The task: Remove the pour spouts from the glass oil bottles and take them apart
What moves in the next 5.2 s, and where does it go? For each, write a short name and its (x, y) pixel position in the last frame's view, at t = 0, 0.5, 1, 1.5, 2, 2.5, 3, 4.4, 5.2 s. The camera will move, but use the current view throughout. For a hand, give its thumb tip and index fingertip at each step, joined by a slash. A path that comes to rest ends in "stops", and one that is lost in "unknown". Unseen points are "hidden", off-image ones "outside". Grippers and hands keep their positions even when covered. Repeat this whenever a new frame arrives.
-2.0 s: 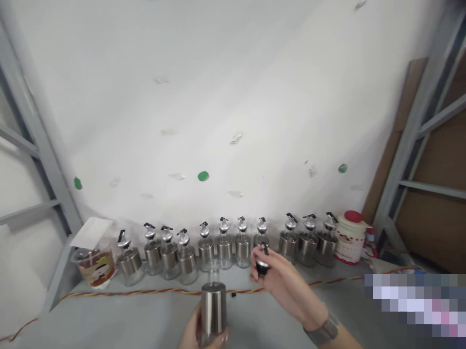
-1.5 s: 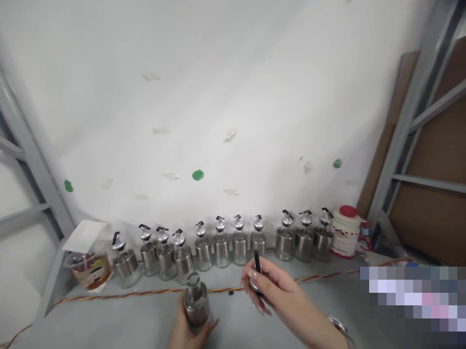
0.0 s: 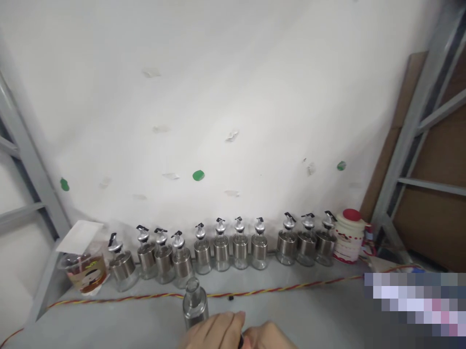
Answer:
glass oil bottle with steel sleeve: (194, 304) (194, 304) (194, 304) (194, 304) (194, 304) (194, 304) (225, 328) (275, 251) (272, 247)
glass oil bottle with steel sleeve: (286, 244) (286, 244) (286, 244) (286, 244) (286, 244) (286, 244) (286, 244) (286, 244) (297, 244)
black spout lever: hidden (189, 293) (198, 291) (227, 305) (232, 298) (227, 296) hidden (229, 297) (229, 297)

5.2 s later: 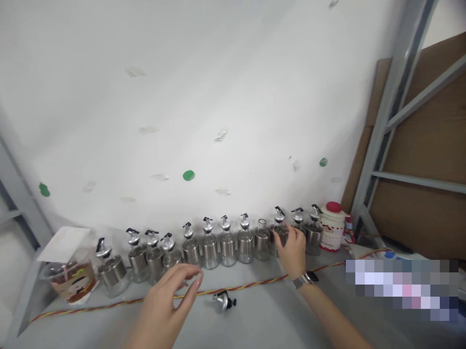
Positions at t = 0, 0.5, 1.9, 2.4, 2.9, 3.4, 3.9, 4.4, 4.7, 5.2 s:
glass oil bottle with steel sleeve: (280, 236) (277, 238) (229, 332) (227, 336) (231, 325) hidden (235, 330) (231, 330) (235, 299) (231, 327)
silver pour spout: (279, 215) (278, 219) (207, 318) (210, 329) (223, 290) (235, 253) (211, 298) (209, 293) (218, 262) (206, 286)
black spout lever: (279, 208) (279, 212) (203, 304) (206, 320) (225, 271) (238, 237) (205, 286) (181, 284) (198, 305) (198, 306)
black spout stopper: hidden hidden hidden hidden hidden (249, 262) (237, 280) (225, 296) (232, 267) (226, 291)
left hand: (198, 282)/(202, 276) (199, 282)/(204, 278) (207, 326)/(210, 276) unknown
right hand: (275, 232)/(283, 223) (274, 238)/(281, 227) outside/(214, 317) outside/(216, 293) unknown

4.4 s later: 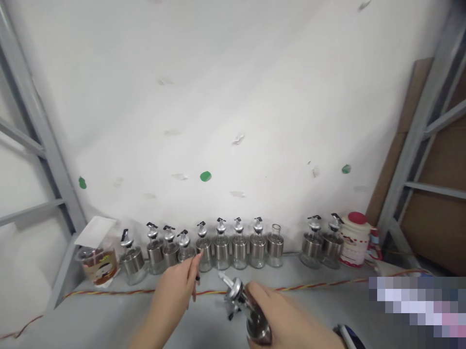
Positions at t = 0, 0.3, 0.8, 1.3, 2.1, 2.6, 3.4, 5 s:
glass oil bottle with steel sleeve: (256, 323) (263, 294) (257, 320) (257, 315) (274, 306) (311, 244) hidden (293, 247)
silver pour spout: (232, 306) (232, 306) (232, 306) (232, 306) (232, 306) (232, 306) (232, 306) (243, 285)
silver pour spout: (232, 287) (242, 259) (235, 280) (232, 281) (234, 281) (194, 253) (204, 257) (215, 276)
black spout lever: (197, 278) (210, 302) (211, 302) (213, 304) (213, 304) (213, 304) (213, 304) hidden
black spout stopper: (241, 304) (241, 304) (241, 304) (241, 304) (241, 304) (241, 304) (241, 304) (252, 289)
black spout stopper: (240, 296) (248, 268) (242, 289) hidden hidden (201, 261) hidden (207, 283)
left hand: (201, 259)/(199, 284) (219, 282)/(210, 298) (240, 295)/(241, 275) (240, 291)/(236, 274) (233, 286)/(227, 270) (197, 257)/(195, 245) (208, 261)/(198, 245) (220, 280)/(220, 274)
right hand: (264, 338)/(252, 317) (264, 306)/(260, 292) outside/(236, 304) (258, 339)/(237, 296) (280, 331)/(252, 301) (299, 236)/(305, 225) unknown

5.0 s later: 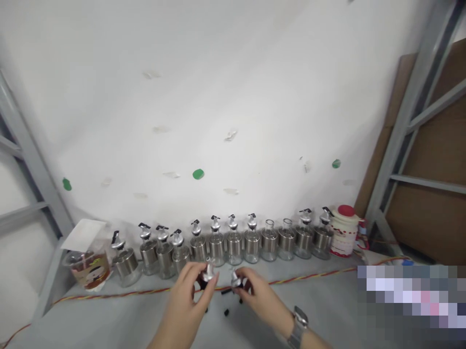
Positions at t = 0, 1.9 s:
silver pour spout: (237, 281) (232, 331)
silver pour spout: (208, 274) (209, 299)
black spout stopper: (245, 284) (239, 335)
black spout stopper: (200, 281) (203, 303)
right hand: (238, 291)/(234, 281) (234, 314)/(235, 337)

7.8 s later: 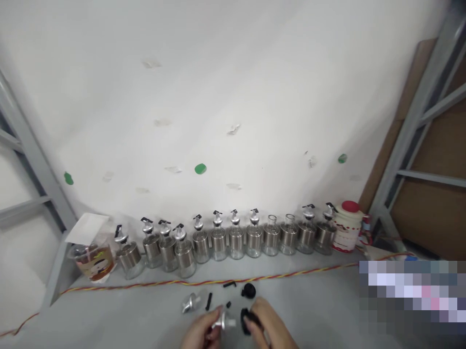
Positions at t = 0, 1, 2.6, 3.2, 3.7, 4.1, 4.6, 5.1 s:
glass oil bottle with steel sleeve: (254, 238) (254, 238) (256, 248) stops
silver pour spout: (223, 319) hidden (190, 296) (180, 297) stops
silver pour spout: (254, 216) (254, 216) (259, 219) (232, 317) (234, 328) (236, 329) (237, 330) (241, 311)
black spout stopper: (246, 321) (261, 285) stops
right hand: (252, 306)/(249, 315) (262, 276)/(264, 289) (256, 223)/(258, 215) (242, 336)/(233, 312) (242, 340)/(228, 314) (247, 339)/(230, 321) (245, 341)/(233, 323) (250, 323)/(240, 303)

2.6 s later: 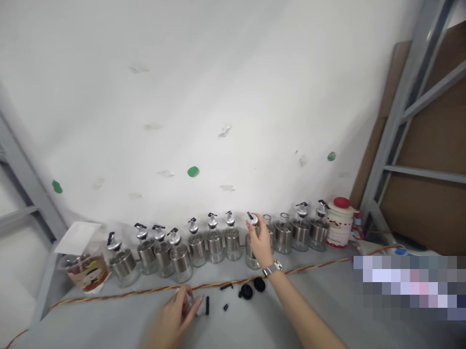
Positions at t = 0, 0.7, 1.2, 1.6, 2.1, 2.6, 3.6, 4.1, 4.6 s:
silver pour spout: (186, 302) (176, 303) stops
silver pour spout: (253, 220) (228, 321) (231, 332) (233, 332) (234, 333) (238, 314) (231, 348) outside (231, 337)
left hand: (199, 300)/(193, 300) outside/(220, 317) (226, 332)/(225, 330) unknown
right hand: (251, 224)/(253, 216) (239, 339)/(229, 315) (239, 343)/(225, 318) (245, 342)/(227, 325) (242, 344)/(230, 326) (247, 325)/(237, 305) (241, 348)/(237, 348) (242, 347)/outside (237, 345)/(230, 319)

